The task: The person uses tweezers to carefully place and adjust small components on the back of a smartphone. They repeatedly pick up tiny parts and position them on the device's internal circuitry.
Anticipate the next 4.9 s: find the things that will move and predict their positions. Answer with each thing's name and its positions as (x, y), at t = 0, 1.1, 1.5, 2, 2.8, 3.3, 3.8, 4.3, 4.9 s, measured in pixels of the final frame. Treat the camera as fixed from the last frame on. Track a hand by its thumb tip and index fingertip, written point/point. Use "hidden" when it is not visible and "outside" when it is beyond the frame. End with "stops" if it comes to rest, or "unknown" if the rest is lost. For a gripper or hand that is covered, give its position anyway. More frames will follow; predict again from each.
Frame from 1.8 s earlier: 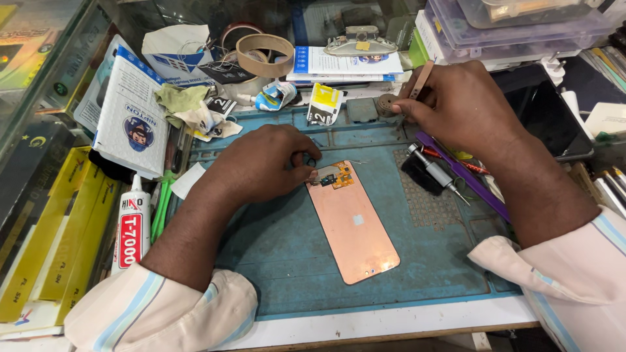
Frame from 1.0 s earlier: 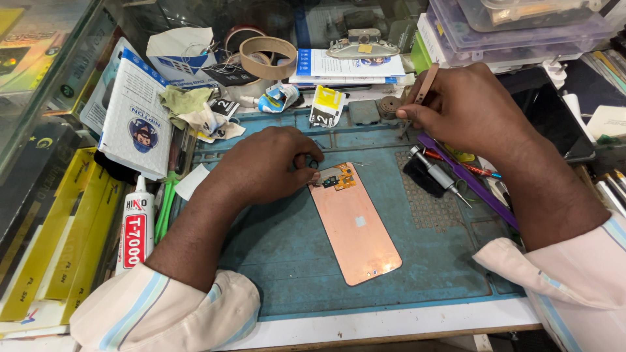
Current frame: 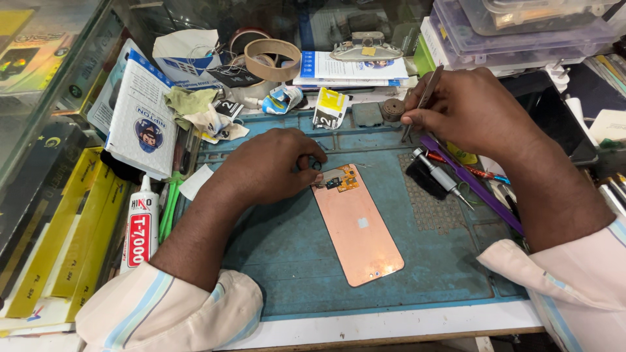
metal tweezers: (423, 103) (428, 151) (394, 150) (353, 144) (337, 158) (342, 143) (350, 137) (382, 129) (421, 122)
left hand: (315, 180)/(318, 163) (363, 224)/(362, 200) (336, 203)/(324, 194) (232, 148)/(219, 162) (238, 301)/(240, 291) outside (148, 85)/(131, 77) (273, 138)/(266, 133) (294, 151)/(292, 145)
right hand: (405, 118)/(411, 106) (408, 159)/(406, 154) (379, 152)/(379, 148) (327, 151)/(336, 144) (311, 171)/(322, 159) (324, 157)/(332, 146) (333, 149)/(345, 140) (358, 133)/(370, 129) (386, 122)/(404, 114)

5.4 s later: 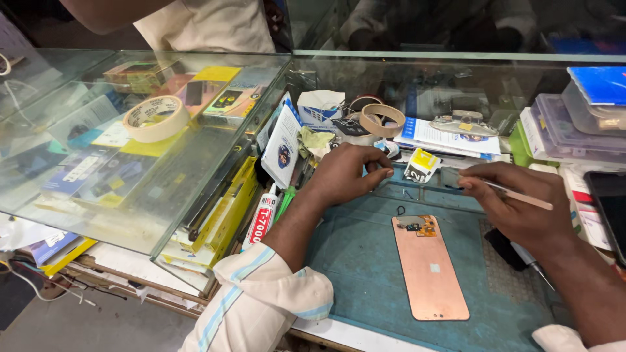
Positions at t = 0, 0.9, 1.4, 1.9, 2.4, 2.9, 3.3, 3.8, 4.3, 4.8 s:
metal tweezers: (503, 192) (499, 191) (482, 214) (477, 234) (462, 238) (463, 240) (464, 241) (462, 242) (465, 206) (463, 206)
copper-backed phone display panel: (429, 267) (429, 267) (429, 267) (440, 275) (435, 285) stops
left hand: (389, 175)/(388, 170) (392, 188)/(392, 182) (390, 211)/(392, 204) (392, 230)/(392, 223) (393, 236)/(396, 224) (392, 246)/(397, 225) (392, 243)/(397, 226) (391, 247)/(393, 229) (390, 217)/(397, 208) (391, 216)/(396, 213)
right hand: (463, 182)/(466, 171) (475, 186)/(477, 172) (454, 210)/(449, 200) (448, 248)/(449, 234) (438, 267)/(440, 246) (438, 266)/(446, 249) (439, 267)/(447, 249) (435, 268)/(438, 248) (454, 210)/(440, 198) (456, 211)/(436, 195)

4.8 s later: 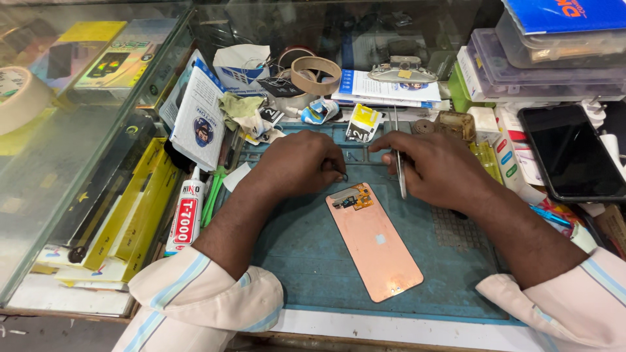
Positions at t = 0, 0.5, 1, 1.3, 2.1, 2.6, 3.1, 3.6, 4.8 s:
metal tweezers: (399, 154) (415, 139) (406, 155) (407, 155) (403, 156) (401, 155) stops
left hand: (332, 176)/(337, 172) (326, 170)/(324, 166) (327, 173)/(322, 168) (328, 183)/(321, 177) (331, 197)/(347, 185) (331, 202)/(364, 188) (329, 202)/(360, 188) stops
right hand: (393, 161)/(373, 147) (391, 143)/(390, 137) (377, 175)/(373, 166) (381, 177)/(380, 172) (381, 178)/(378, 171) (379, 176)/(377, 173) (375, 176)/(376, 175) (375, 178)/(374, 175) (377, 173)/(378, 171)

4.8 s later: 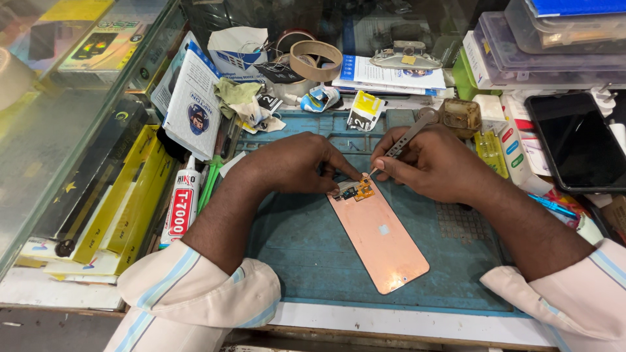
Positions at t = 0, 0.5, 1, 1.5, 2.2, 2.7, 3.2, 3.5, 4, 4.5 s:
metal tweezers: (400, 145) (398, 146) (399, 145) (406, 125) (410, 123) (400, 130) (405, 128) (400, 132) stops
left hand: (329, 194)/(360, 179) (328, 196)/(358, 179) (328, 196)/(358, 179) (328, 185)/(328, 179) (325, 180)/(329, 173) (322, 171)/(331, 165) (319, 171)/(331, 164) (318, 171)/(335, 163) (321, 169)/(337, 163) (323, 176)/(336, 160)
right hand: (379, 165)/(379, 163) (377, 166)/(377, 165) (379, 166)/(379, 163) (382, 145)/(393, 147) (387, 137)/(404, 140) (384, 147)/(397, 146) (391, 139)/(398, 145) (388, 143)/(398, 148) (386, 147)/(392, 143) (386, 148)/(391, 146)

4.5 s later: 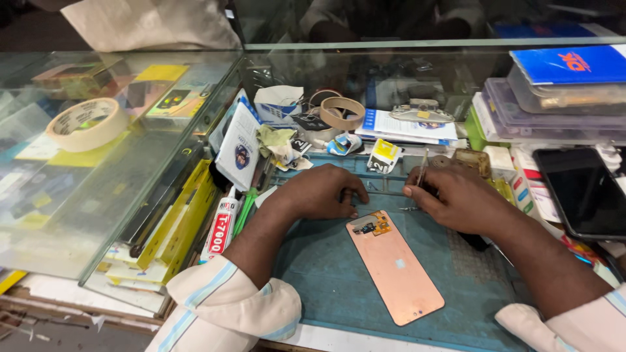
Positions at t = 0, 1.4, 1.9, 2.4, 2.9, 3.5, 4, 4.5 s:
left hand: (348, 216)/(360, 202) (354, 202)/(362, 198) (356, 201)/(363, 197) (355, 203)/(361, 199) (351, 201)/(362, 197) (352, 198)/(363, 197) (352, 199)/(362, 192) (357, 186)/(361, 175)

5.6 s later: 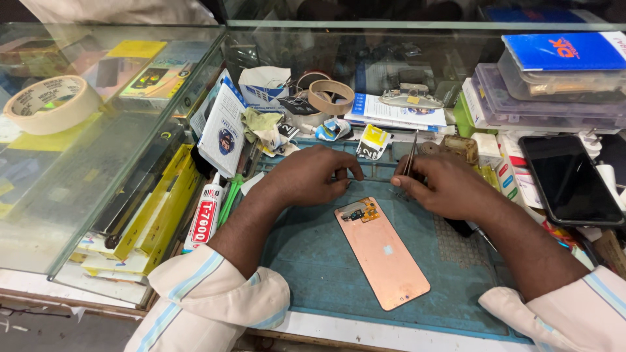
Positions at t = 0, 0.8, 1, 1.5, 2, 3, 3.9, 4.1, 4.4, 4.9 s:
metal tweezers: (409, 163) (404, 159) (399, 164) (397, 166) (399, 168) (425, 179) (404, 197) (405, 197) (405, 193) (407, 189)
left hand: (343, 186)/(357, 179) (339, 183)/(357, 179) (333, 181)/(353, 179) (338, 185)/(347, 183) (342, 186)/(351, 178) (344, 188)/(350, 180) (358, 195)/(356, 188) (362, 197)/(357, 189) (364, 184)/(358, 196) (364, 189)/(356, 194)
right hand: (395, 185)/(400, 180) (391, 183)/(398, 179) (383, 186)/(392, 178) (382, 187)/(392, 179) (382, 188)/(393, 180) (390, 174)/(387, 171) (371, 199)/(372, 181) (371, 199)/(373, 184) (372, 194)/(375, 179) (372, 193)/(379, 178)

